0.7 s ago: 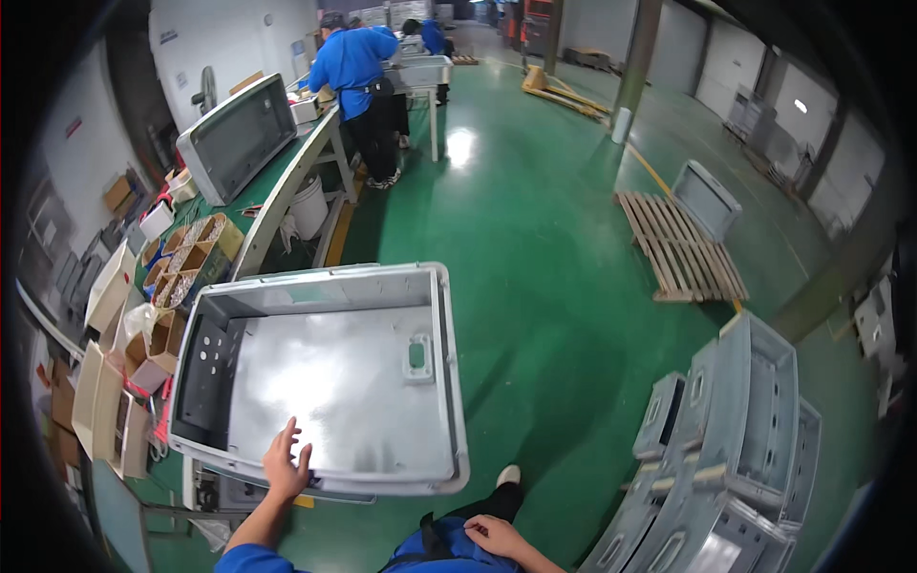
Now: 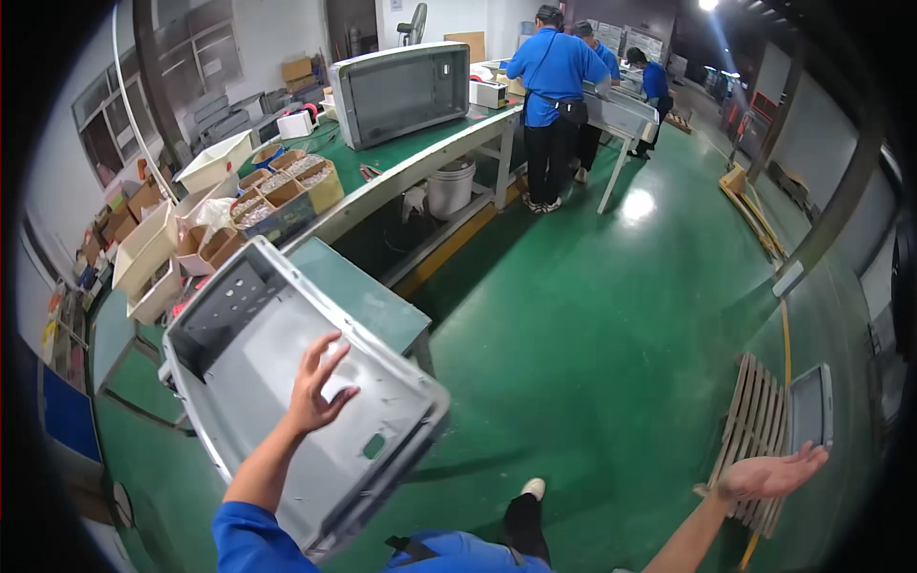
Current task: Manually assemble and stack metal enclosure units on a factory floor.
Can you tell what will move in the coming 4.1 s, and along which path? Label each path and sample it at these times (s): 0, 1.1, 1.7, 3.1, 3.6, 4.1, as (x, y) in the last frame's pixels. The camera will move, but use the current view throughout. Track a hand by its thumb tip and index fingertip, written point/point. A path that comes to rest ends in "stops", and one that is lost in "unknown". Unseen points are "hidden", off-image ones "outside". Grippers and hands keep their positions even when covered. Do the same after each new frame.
gray metal enclosure with putty-patched corners: (401, 95) (401, 95) (394, 92) (437, 87) (501, 89) (557, 114)
left hand: (357, 390)/(347, 346) (423, 174)/(417, 172) (392, 152)/(393, 157) (388, 151)/(394, 152) (426, 135)/(433, 143) (494, 165)/(492, 173)
right hand: (770, 480)/(817, 463) (488, 117)/(483, 111) (418, 59)/(413, 65) (421, 48)/(417, 48) (485, 37)/(486, 36) (581, 80)/(599, 84)

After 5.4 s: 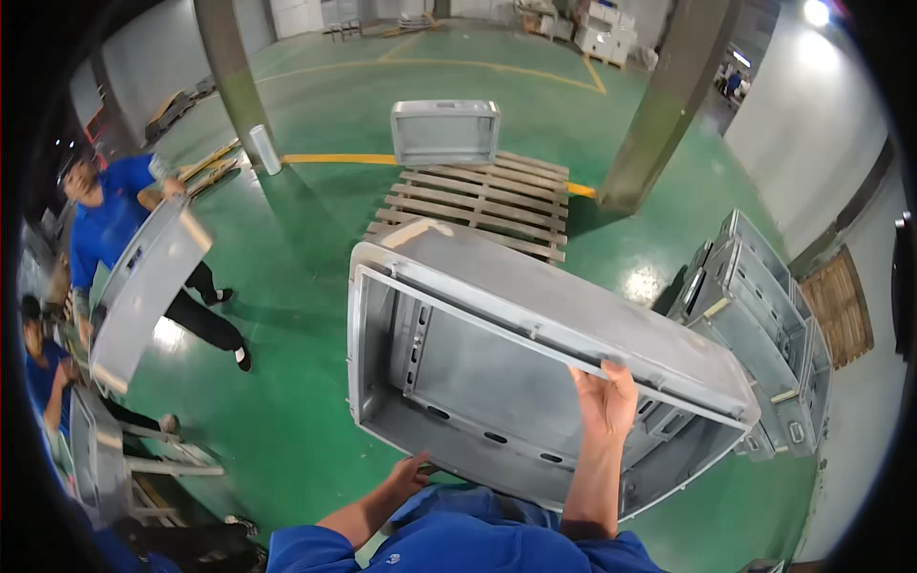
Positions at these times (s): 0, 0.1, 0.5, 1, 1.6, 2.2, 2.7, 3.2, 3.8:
gray metal enclosure with putty-patched corners: (537, 372) (545, 336) (530, 209) (497, 179) (488, 188) (506, 217) (503, 225) (478, 219) hidden
left hand: (426, 451)/(425, 456) (432, 426)/(431, 432) (456, 301)/(453, 308) (409, 341)/(398, 358) (519, 385)/(516, 395) (539, 338)/(530, 367) (683, 521)/(664, 549) (671, 437)/(664, 458) (605, 364)/(603, 382)
right hand: (609, 362)/(614, 336) (604, 308)/(606, 291) (576, 169)/(574, 165) (534, 169)/(535, 169) (512, 182)/(510, 182) (532, 216)/(528, 217) (524, 225)/(520, 230) (511, 232)/(513, 233) (391, 358)/(382, 363)

